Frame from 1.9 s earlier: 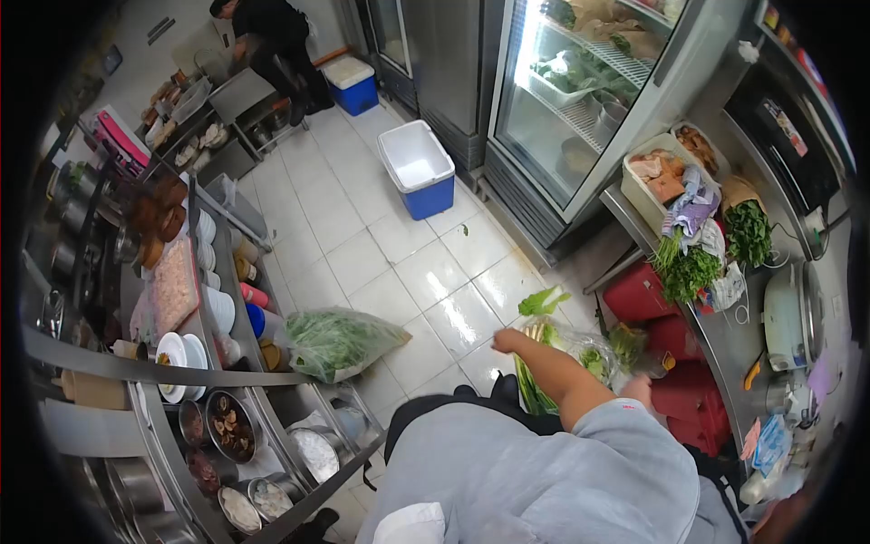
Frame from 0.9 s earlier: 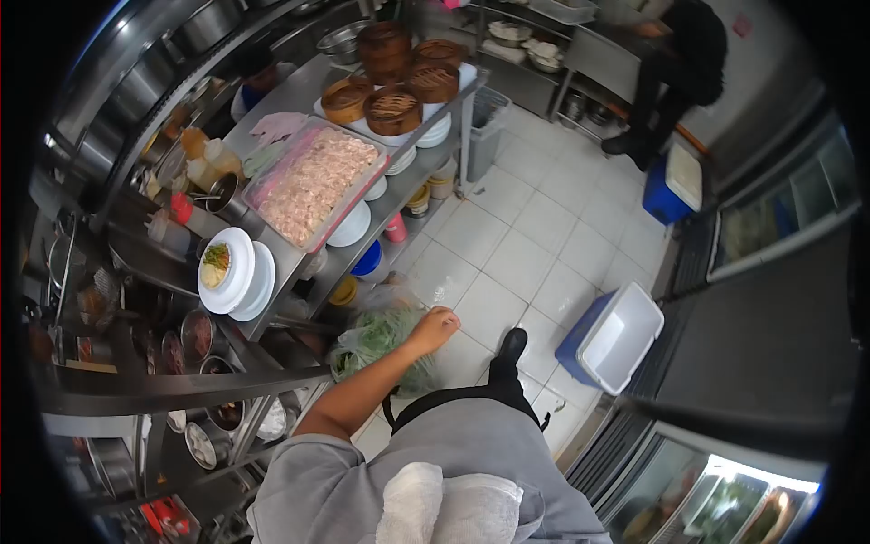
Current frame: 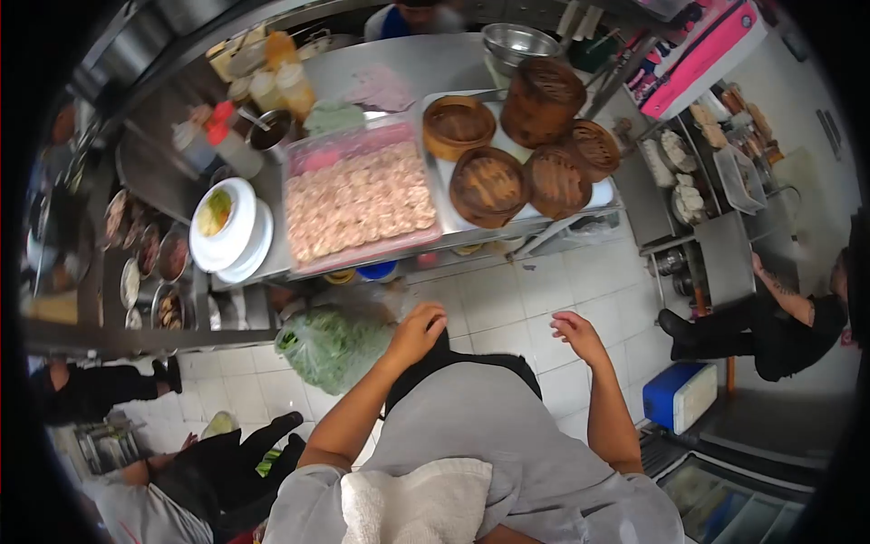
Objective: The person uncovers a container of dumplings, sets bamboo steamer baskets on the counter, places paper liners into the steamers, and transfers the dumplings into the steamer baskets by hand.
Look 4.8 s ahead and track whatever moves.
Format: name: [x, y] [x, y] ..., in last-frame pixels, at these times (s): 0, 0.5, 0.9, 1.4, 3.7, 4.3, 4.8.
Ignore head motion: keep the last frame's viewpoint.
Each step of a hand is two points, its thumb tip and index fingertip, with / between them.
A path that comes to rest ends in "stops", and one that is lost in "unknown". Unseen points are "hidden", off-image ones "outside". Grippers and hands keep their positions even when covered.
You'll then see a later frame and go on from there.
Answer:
translucent steamer liner: hidden hidden hidden hidden hidden [500, 108] [474, 163]
left hand: [444, 319]/[443, 313] [459, 237]/[458, 230] [504, 192]/[501, 186] [518, 189]/[515, 182] [458, 183]/[452, 173] [500, 100]/[501, 91] [473, 153]/[473, 156]
right hand: [558, 318]/[555, 313] [657, 111]/[647, 98] unknown

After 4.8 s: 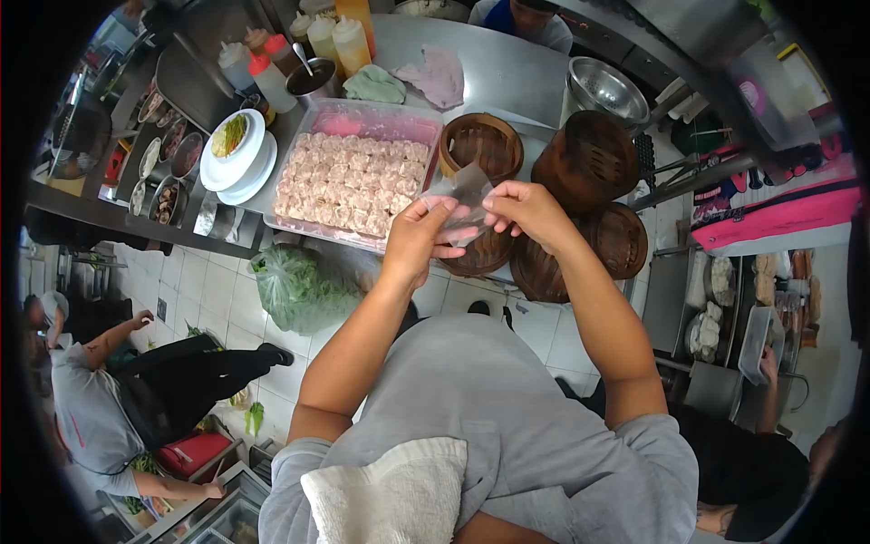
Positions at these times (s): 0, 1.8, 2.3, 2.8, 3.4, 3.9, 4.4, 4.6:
translucent steamer liner: [459, 204] [472, 230] stops
translucent steamer liner: hidden hidden hidden hidden [536, 150] [490, 147] [476, 130] [472, 131]
left hand: [449, 197]/[455, 198] [474, 275]/[468, 233] unknown

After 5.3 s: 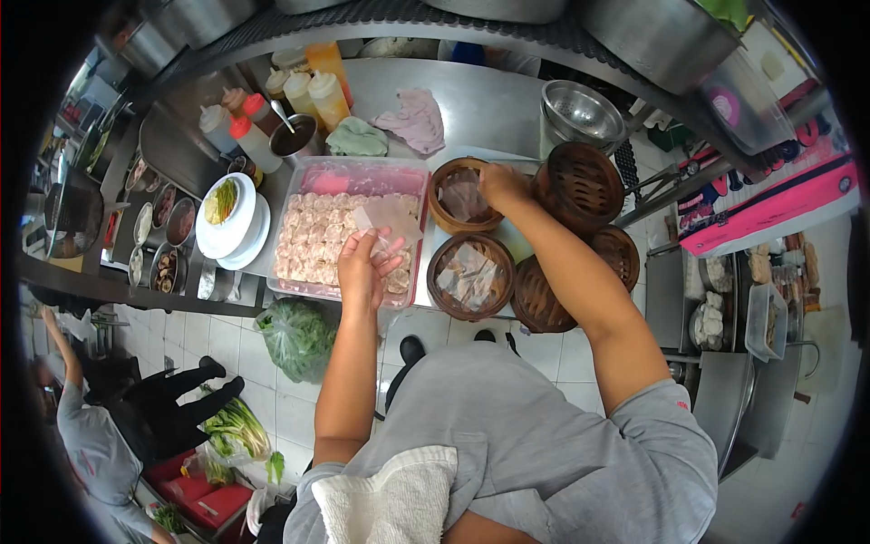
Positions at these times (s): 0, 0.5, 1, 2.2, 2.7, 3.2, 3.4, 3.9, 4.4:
translucent steamer liner: [387, 228] [406, 223] [505, 240] [554, 290] stops
translucent steamer liner: hidden hidden [508, 238] [614, 264] stops
left hand: [371, 228]/[375, 228] [398, 223]/[403, 224] [491, 234]/[494, 238] [495, 290]/[495, 288] [539, 341]/[553, 317] [531, 345]/[544, 328] [535, 343]/[547, 325] stops
right hand: [480, 182]/[483, 176] [483, 183]/[492, 170] [532, 235]/[525, 240] [585, 278]/[593, 274] [645, 260]/[644, 243] [557, 318]/[555, 302] [555, 319]/[554, 303] [555, 317]/[555, 302] [559, 322]/[562, 306]

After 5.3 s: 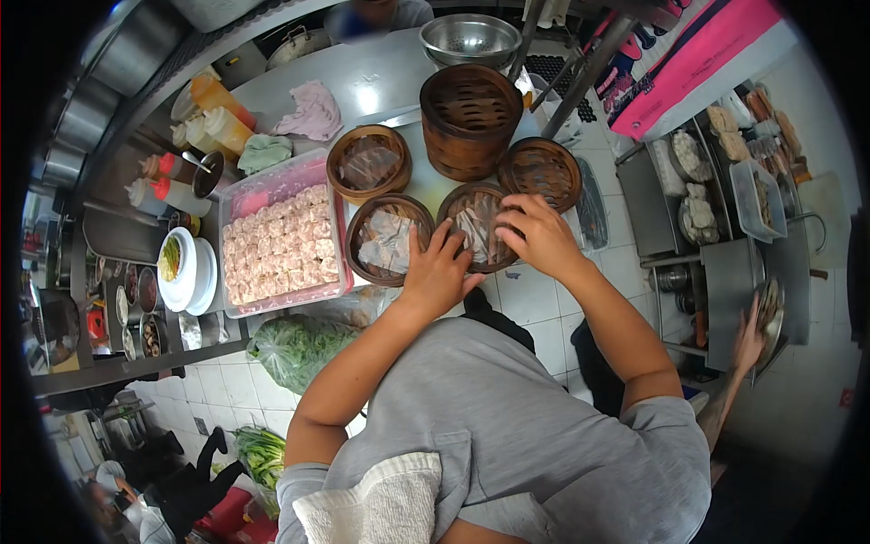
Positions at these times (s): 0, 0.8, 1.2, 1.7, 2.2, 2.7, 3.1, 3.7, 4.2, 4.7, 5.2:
dark-rimmed bamboo steamer basket: hidden hidden hidden hidden hidden hidden hidden [332, 222] [357, 254] [365, 255] [363, 242]
translucent steamer liner: [477, 226] [481, 233] [481, 233] [481, 233] [481, 233] [481, 233] [481, 233] hidden hidden [476, 228] [489, 180]
left hand: [479, 277]/[469, 250] [463, 275]/[455, 251] [393, 242]/[382, 218] unknown
right hand: [502, 235]/[504, 220] [499, 231]/[500, 213] [499, 225]/[502, 196] [508, 199]/[509, 178] [538, 194]/[541, 176] [525, 197]/[525, 179] [519, 191]/[518, 178] [348, 210]/[352, 197] [402, 225]/[395, 199] [489, 224]/[492, 212] [509, 192]/[509, 174]

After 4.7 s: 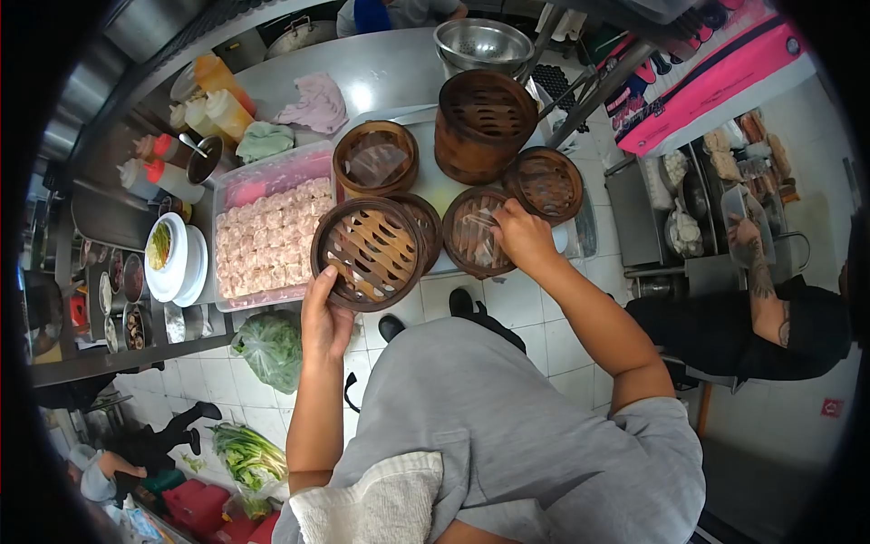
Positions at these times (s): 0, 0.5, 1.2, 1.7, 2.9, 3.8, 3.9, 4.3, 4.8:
dark-rimmed bamboo steamer basket: [368, 253] [367, 239] [428, 225] [445, 221] [447, 237] [317, 257] [300, 258] [296, 284] [329, 283]
brown bamboo steamer basket: [483, 233] [483, 233] [483, 233] [483, 233] [483, 233] [499, 234] [492, 202] hidden hidden
translucent steamer liner: [483, 231] [510, 187] [440, 183] [436, 216] [444, 233] [305, 260] [285, 267] [277, 302] [311, 294]
left hand: [328, 265]/[338, 251] [328, 253]/[337, 240] [393, 226]/[398, 215] [402, 227]/[402, 218] [413, 255]/[409, 231] [280, 286]/[280, 276] [268, 295]/[266, 269] [265, 330]/[261, 304] [290, 322]/[281, 286]
right hand: [495, 229]/[497, 216] [526, 200]/[526, 182] [441, 229]/[427, 217] [426, 260]/[424, 247] [430, 295]/[425, 278] [549, 276]/[550, 249] [581, 281]/[584, 232] unknown

